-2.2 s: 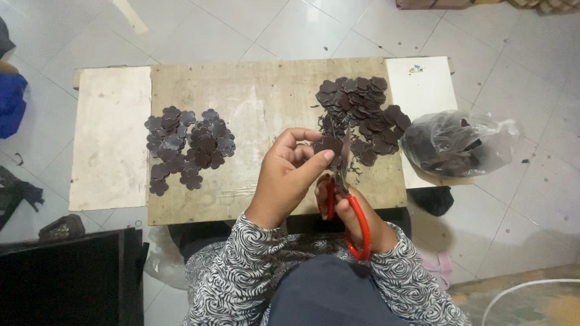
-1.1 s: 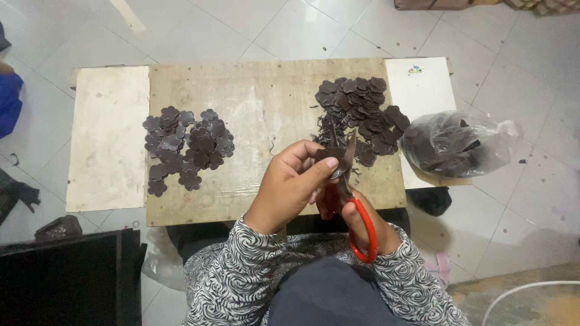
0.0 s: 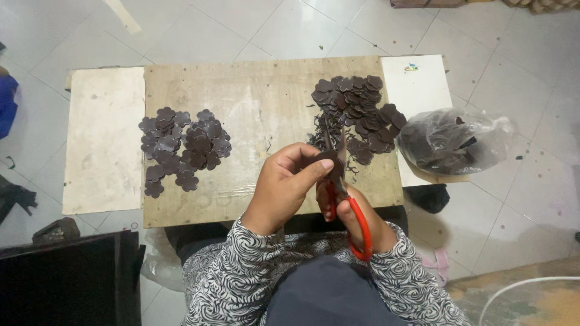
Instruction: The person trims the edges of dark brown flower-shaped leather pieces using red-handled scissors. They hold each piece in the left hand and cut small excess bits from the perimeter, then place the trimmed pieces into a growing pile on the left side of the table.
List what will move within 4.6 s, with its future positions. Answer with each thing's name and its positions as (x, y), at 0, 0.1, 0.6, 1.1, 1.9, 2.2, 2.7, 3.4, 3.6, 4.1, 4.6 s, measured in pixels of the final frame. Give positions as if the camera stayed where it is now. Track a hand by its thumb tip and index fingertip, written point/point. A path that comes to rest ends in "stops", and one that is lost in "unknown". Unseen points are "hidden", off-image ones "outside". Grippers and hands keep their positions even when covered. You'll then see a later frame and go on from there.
dark brown leather flower piece: (328, 165) (326, 164) (327, 165) (330, 161) (326, 158) (323, 157) (316, 156) (308, 148) (308, 144) (308, 143) (309, 148)
left hand: (327, 163)/(328, 164) (327, 164)/(329, 163) (326, 164)/(329, 165) (327, 161)/(330, 161) (321, 156)/(324, 156) (319, 154)/(322, 155) (314, 151)/(317, 153) (309, 146)/(312, 149) (311, 147)/(313, 149) (308, 146)/(310, 152) (312, 151)/(309, 158)
right hand: (347, 203)/(327, 208) (350, 208)/(325, 208) (344, 203)/(325, 208) (339, 197)/(327, 203) (340, 194)/(328, 203) (338, 192)/(329, 203) (336, 192)/(330, 206) stops

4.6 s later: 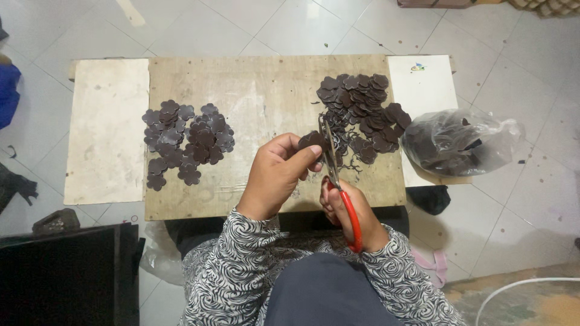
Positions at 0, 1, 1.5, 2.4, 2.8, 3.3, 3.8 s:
left hand: (315, 148)/(312, 155) (314, 144)/(315, 139) (310, 143)/(312, 143) (319, 152)/(318, 153) (316, 152)/(315, 152) (315, 152)/(313, 151) (313, 149)/(312, 141)

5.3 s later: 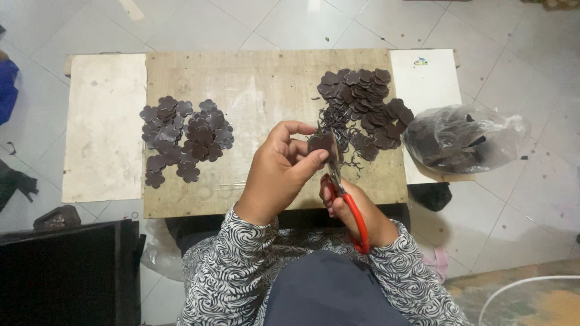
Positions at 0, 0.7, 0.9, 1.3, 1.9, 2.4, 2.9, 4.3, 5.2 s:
dark brown leather flower piece: (322, 147) (325, 152) (326, 154) (327, 155) (324, 154) (327, 156) (326, 157) (332, 159) (331, 157)
left hand: (322, 154)/(314, 133) (325, 157)/(321, 157) (327, 160)/(324, 159) (327, 160)/(329, 161) (325, 158)/(327, 157) (331, 161)/(330, 162) (331, 163)/(329, 158) (331, 160)/(333, 162) (330, 154)/(332, 156)
right hand: (337, 200)/(326, 201) (345, 205)/(323, 201) (347, 204)/(323, 203) (352, 209)/(320, 195) (350, 210)/(319, 199) (349, 207)/(318, 188) (350, 207)/(322, 197) (353, 205)/(330, 202) (347, 194)/(330, 194)

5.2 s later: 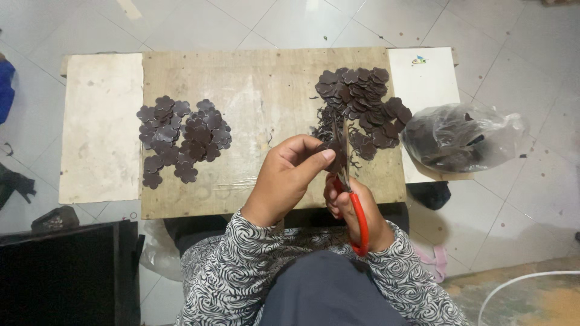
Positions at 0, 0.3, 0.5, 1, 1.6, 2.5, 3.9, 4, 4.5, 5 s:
dark brown leather flower piece: (330, 157) (327, 155) (325, 154) (318, 153) (315, 157) (315, 158) (316, 150) (315, 150) (312, 147) (319, 145)
left hand: (328, 153)/(331, 156) (324, 152)/(326, 154) (325, 151)/(325, 152) (317, 150)/(319, 149) (316, 152)/(316, 156) (316, 153)/(317, 156) (324, 154)/(325, 158) (323, 154)/(324, 158) (318, 152)/(319, 157) (323, 152)/(327, 152)
right hand: (345, 194)/(329, 194) (342, 193)/(329, 198) (341, 191)/(330, 197) (343, 193)/(326, 197) (341, 200)/(322, 199) (340, 196)/(328, 204) (340, 194)/(328, 202) stops

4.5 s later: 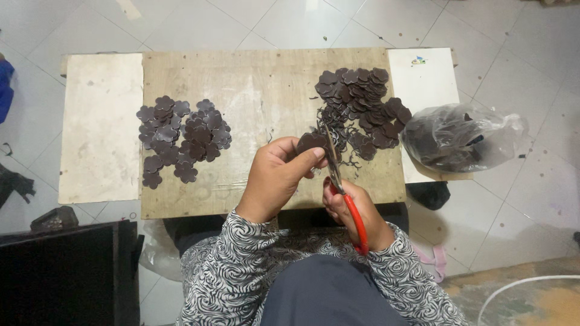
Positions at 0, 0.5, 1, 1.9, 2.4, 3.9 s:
left hand: (318, 152)/(319, 157) (323, 152)/(327, 152) (321, 157)/(323, 158) (315, 152)/(315, 161) (314, 155)/(313, 163) (315, 164)/(315, 167)
right hand: (337, 197)/(332, 205) (340, 194)/(332, 202) (337, 200)/(328, 204) (337, 197)/(333, 207) (335, 199)/(324, 203) (334, 210)/(324, 208)

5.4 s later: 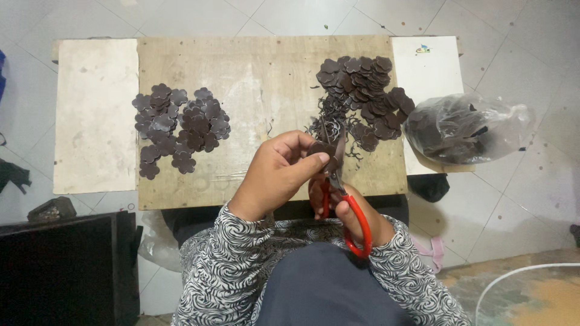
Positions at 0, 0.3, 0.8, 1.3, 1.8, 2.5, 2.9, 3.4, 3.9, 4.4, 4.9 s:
dark brown leather flower piece: (323, 156) (321, 153) (327, 157) (323, 153) (318, 152) (308, 149) (301, 143) (312, 146) (308, 144) (312, 136) (307, 140)
left hand: (323, 156)/(323, 156) (320, 155)/(322, 154) (324, 157)/(326, 159) (322, 156)/(322, 156) (315, 152)/(316, 152) (305, 145)/(307, 147) (304, 140)/(307, 143) (317, 142)/(318, 146) (313, 140)/(316, 143) (316, 141)/(316, 140) (308, 144)/(310, 147)
right hand: (347, 205)/(320, 208) (346, 203)/(320, 207) (345, 196)/(324, 203) (338, 191)/(326, 197) (335, 190)/(328, 200) (332, 191)/(326, 203) (331, 188)/(328, 204) (336, 186)/(327, 196) (336, 184)/(328, 199) (336, 182)/(330, 199) (336, 189)/(322, 197)

